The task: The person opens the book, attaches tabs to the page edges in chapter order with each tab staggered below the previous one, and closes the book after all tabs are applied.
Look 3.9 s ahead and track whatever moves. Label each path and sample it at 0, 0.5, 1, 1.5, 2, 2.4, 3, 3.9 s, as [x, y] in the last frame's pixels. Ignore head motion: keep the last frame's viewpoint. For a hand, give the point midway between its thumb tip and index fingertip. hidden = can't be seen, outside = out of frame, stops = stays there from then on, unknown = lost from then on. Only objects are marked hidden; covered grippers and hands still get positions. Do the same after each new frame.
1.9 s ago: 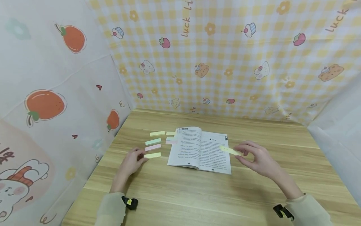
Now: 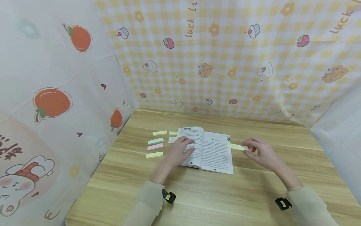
yellow sticky tab: [238, 147] [239, 149] [238, 153] [237, 155] stops
left hand: [193, 146] [207, 151] [217, 155] [220, 157] [222, 157] [225, 158] [227, 159] [227, 160]
right hand: [242, 150] [243, 152] [242, 155] [241, 158] stops

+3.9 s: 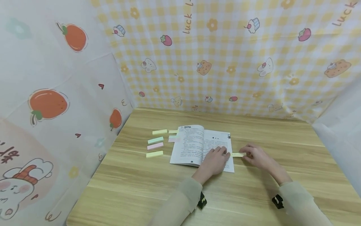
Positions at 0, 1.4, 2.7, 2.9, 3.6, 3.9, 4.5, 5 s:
left hand: [228, 158] [226, 159] [212, 148] [208, 146] [197, 148] [195, 152] [188, 158] [184, 158]
right hand: [241, 156] [243, 157] [238, 153] [236, 153] [229, 155] [224, 156] [207, 158] [198, 161]

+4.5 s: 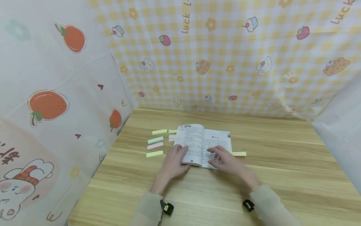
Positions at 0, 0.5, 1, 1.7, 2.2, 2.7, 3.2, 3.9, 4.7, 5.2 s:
paperback book: [202, 148] [202, 148] [203, 147] [202, 147] [203, 146] [206, 144] [211, 146] [214, 147] stops
left hand: [187, 157] [183, 157] [181, 156] [179, 152] [175, 149] [185, 145] [197, 146] [210, 150] [214, 154] [208, 154]
right hand: [207, 157] [197, 160] [196, 160] [196, 160] [197, 159] [198, 158] [202, 151] [211, 142] [220, 147] [228, 153]

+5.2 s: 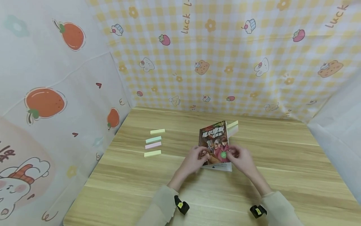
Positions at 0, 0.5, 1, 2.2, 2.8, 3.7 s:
paperback book: [215, 146] [215, 148] [215, 149] [207, 145] [209, 144] [210, 144]
left hand: [207, 154] [203, 157] [202, 157] [194, 153] [196, 151] [196, 150]
right hand: [226, 152] [228, 157] [227, 161] [219, 157] [220, 157] [221, 156]

